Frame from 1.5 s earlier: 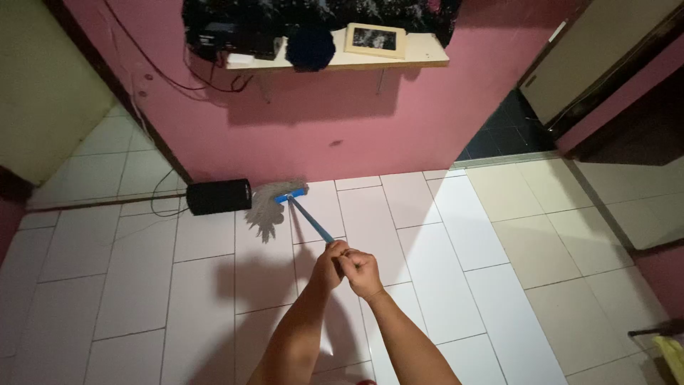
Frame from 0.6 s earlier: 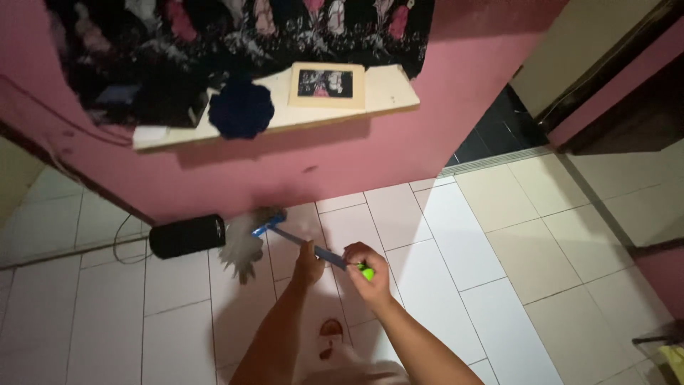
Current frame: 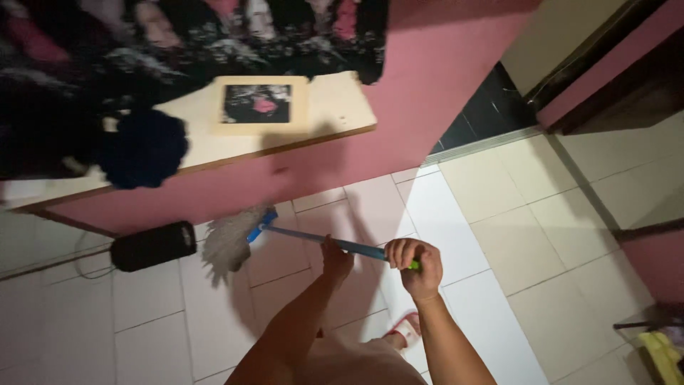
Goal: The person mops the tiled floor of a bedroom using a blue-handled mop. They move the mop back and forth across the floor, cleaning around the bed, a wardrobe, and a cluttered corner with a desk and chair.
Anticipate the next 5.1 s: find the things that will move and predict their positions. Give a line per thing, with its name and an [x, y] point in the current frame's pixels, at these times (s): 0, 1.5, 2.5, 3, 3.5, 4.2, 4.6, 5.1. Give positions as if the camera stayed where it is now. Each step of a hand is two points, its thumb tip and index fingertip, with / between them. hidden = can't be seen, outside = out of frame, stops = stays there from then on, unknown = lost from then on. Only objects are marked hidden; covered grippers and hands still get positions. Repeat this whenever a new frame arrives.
blue-handled string mop: [264, 227] [509, 184] [305, 252] [276, 306] [386, 268] [541, 217] [599, 215] [513, 221]
left hand: [352, 253]/[332, 237] [560, 251]/[556, 247] [389, 259]/[388, 248] [373, 272]/[362, 268] [462, 252]/[442, 244] [566, 265]/[572, 247] [643, 281]/[628, 278] [589, 258]/[580, 253]
right hand: [427, 250]/[404, 269] outside [488, 274]/[494, 274] [476, 250]/[463, 267] [622, 245]/[586, 269] outside outside outside

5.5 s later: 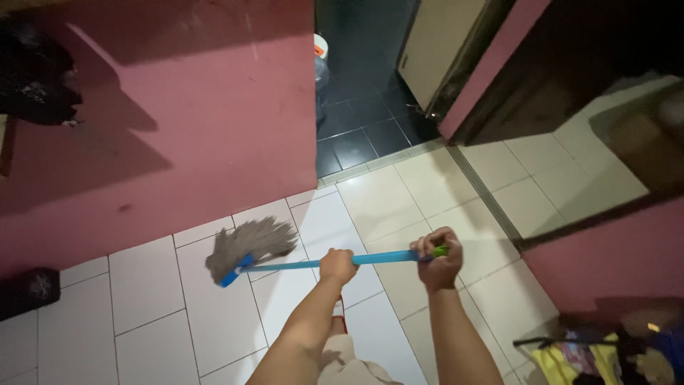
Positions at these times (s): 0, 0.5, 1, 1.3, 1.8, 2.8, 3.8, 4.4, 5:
blue-handled string mop: [250, 268] [245, 257] [315, 195] [376, 157] [470, 118] [429, 154] [566, 100] [615, 90] [631, 93]
left hand: [356, 266]/[352, 264] [337, 242]/[330, 234] [380, 208]/[382, 192] [422, 186]/[430, 169] [494, 179]/[503, 166] [495, 185]/[487, 183] [596, 145]/[582, 149] [590, 147]/[585, 144] [614, 155]/[620, 155]
right hand: [449, 237]/[436, 240] [426, 184]/[395, 193] [462, 140]/[458, 155] [516, 129]/[520, 134] [591, 139]/[587, 149] [623, 131]/[620, 141] outside [641, 105]/[638, 110] [649, 110]/[638, 121]

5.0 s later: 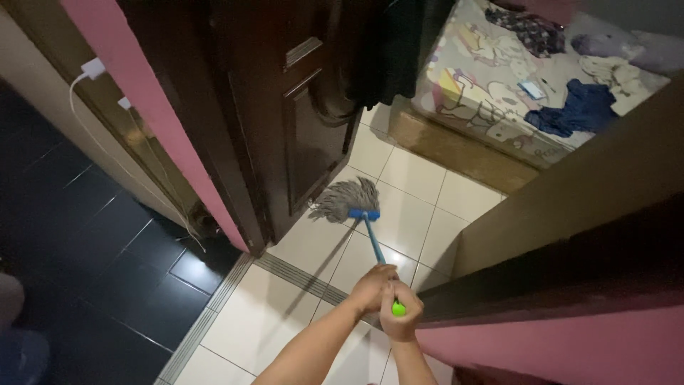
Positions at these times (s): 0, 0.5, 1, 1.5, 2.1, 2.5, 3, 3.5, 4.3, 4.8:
blue-handled string mop: [366, 217] [374, 202] [390, 140] [402, 122] [406, 108] [407, 100] [417, 109] [439, 105] [471, 128] [491, 108]
left hand: [395, 290]/[401, 281] [393, 259]/[396, 260] [404, 183]/[406, 191] [412, 198]/[415, 180] [397, 163]/[406, 145] [397, 157]/[402, 152] [418, 178]/[422, 176] [418, 138]/[408, 152] [420, 181]/[424, 165] [438, 107]/[438, 112]
right hand: [389, 279]/[387, 299] [390, 252]/[389, 265] [402, 186]/[400, 195] [423, 172]/[418, 179] [409, 122]/[405, 130] [393, 136]/[390, 144] [418, 104]/[403, 118] [404, 129]/[397, 137] [429, 116]/[425, 123] [463, 76]/[457, 89]

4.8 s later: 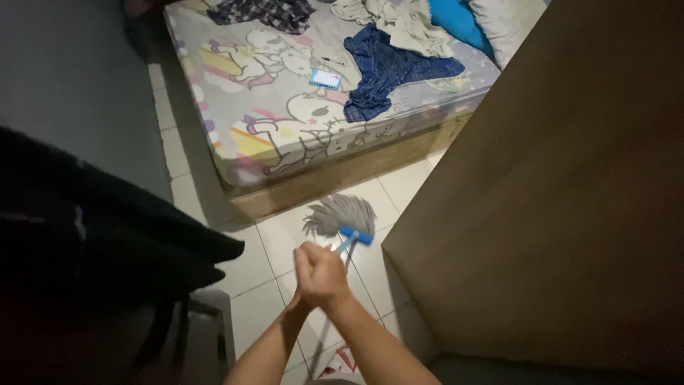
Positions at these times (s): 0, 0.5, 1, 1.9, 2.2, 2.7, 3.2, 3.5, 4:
blue-handled string mop: [354, 236] [374, 209] [395, 173] [366, 152] [393, 139] [428, 120] [423, 109] [425, 101] [442, 99]
left hand: [292, 271]/[299, 276] [299, 234]/[317, 246] [344, 232]/[337, 232] [327, 192]/[337, 187] [338, 192]/[346, 178] [375, 167]/[381, 156] [388, 123]/[398, 131] [394, 120]/[399, 132] [382, 121]/[382, 126]
right hand: [296, 248]/[303, 262] [296, 237]/[313, 250] [332, 196]/[339, 208] [297, 164]/[302, 180] [338, 160]/[339, 171] [393, 147]/[391, 154] [385, 131]/[384, 142] [383, 105]/[380, 116] [399, 126]/[393, 135]

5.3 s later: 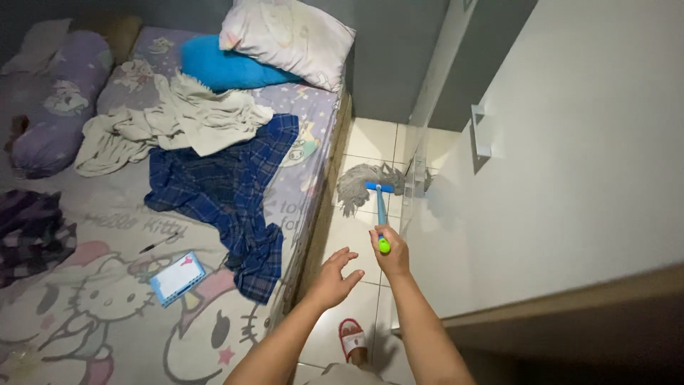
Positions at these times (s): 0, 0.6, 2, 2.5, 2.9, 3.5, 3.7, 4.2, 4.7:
blue-handled string mop: [378, 189] [382, 153] [390, 117] [381, 143] [372, 200] [362, 281] [360, 305] [371, 344] outside
left hand: [362, 273]/[358, 257] [355, 257]/[351, 245] [368, 205]/[362, 195] [351, 234]/[345, 225] [344, 282]/[339, 269] [389, 330]/[386, 300] [405, 341]/[408, 322] [429, 356]/[429, 347] [483, 361]/[474, 339]
right hand: [370, 232]/[374, 236] [378, 218]/[385, 217] [393, 175]/[395, 170] [381, 202]/[383, 198] [376, 262]/[378, 258] [386, 350]/[388, 344] [407, 383]/[405, 378] outside [586, 366]/[575, 369]

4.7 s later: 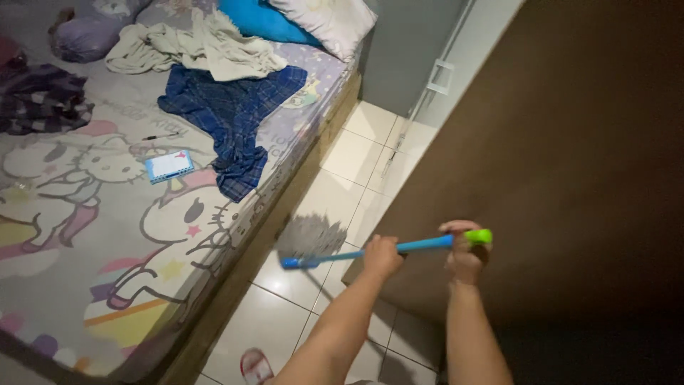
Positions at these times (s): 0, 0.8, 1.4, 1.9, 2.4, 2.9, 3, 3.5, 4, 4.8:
blue-handled string mop: [318, 259] [287, 298] [268, 340] outside outside outside outside outside outside outside
left hand: [398, 258]/[397, 244] [376, 263]/[380, 251] [345, 259]/[344, 250] [267, 320]/[269, 315] outside outside outside outside outside outside
right hand: [456, 227]/[450, 234] [437, 200]/[434, 216] [383, 177]/[383, 192] [279, 235]/[286, 244] outside outside outside outside outside outside

